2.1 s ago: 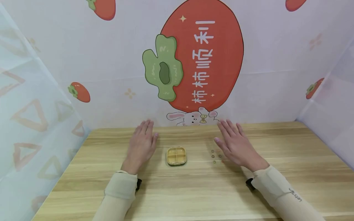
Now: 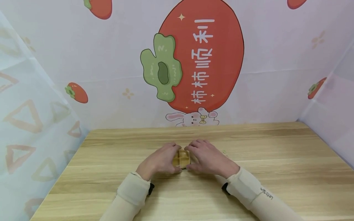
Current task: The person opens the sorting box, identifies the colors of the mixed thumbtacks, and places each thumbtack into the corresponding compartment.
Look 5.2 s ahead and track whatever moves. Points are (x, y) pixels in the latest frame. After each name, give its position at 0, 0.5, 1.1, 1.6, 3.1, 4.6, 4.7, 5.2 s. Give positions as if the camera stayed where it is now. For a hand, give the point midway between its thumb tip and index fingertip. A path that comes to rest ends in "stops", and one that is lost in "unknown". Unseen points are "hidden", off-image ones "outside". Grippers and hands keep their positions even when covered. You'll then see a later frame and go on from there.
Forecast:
yellow four-compartment sorting box with clear lid: (181, 159) (185, 162) (187, 163) stops
left hand: (179, 159) (182, 162) (183, 165) (183, 166) (181, 169) stops
right hand: (184, 160) (186, 165) (189, 167) (189, 168) (191, 168) (192, 164) (192, 163) (192, 159)

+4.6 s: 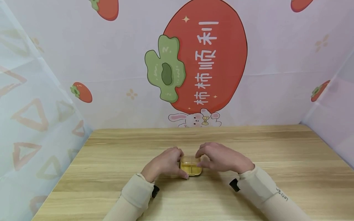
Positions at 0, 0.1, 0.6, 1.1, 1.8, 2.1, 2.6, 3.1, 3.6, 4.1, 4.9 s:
right hand: (195, 164) (195, 164) (195, 159) (194, 153) (194, 151) (195, 150) (195, 150) (195, 150) (196, 150) (197, 150) (202, 150)

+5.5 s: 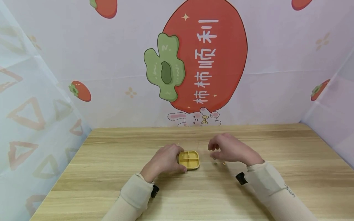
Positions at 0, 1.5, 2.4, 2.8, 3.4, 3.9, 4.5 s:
right hand: (209, 154) (217, 163) (219, 162) (220, 162) (219, 163) (218, 163) (217, 163)

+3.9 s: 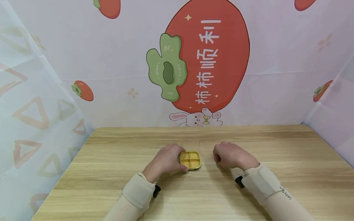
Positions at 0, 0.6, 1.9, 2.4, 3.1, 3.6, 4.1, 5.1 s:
right hand: (219, 164) (218, 163) (213, 161) (209, 159) (203, 158) unknown

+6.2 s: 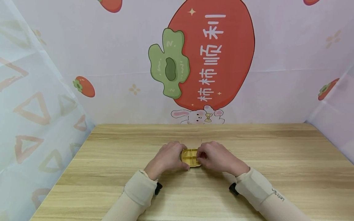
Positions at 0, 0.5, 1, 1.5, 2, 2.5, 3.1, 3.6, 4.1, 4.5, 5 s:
right hand: (196, 160) (196, 161) (195, 161) (196, 161) (198, 158) (203, 156) (210, 157) (218, 158) (227, 159) stops

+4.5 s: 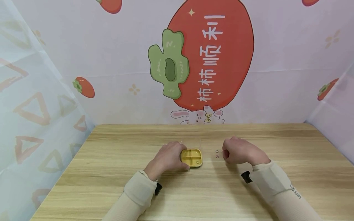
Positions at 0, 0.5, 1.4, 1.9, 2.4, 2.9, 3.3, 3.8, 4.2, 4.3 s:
small metallic thumbtack: hidden hidden hidden hidden hidden hidden (226, 161) (222, 159) (216, 156) (214, 156)
right hand: (228, 159) (229, 160) (229, 160) (228, 160) (228, 160) (228, 159) (227, 159) (224, 158) (215, 155) (214, 155)

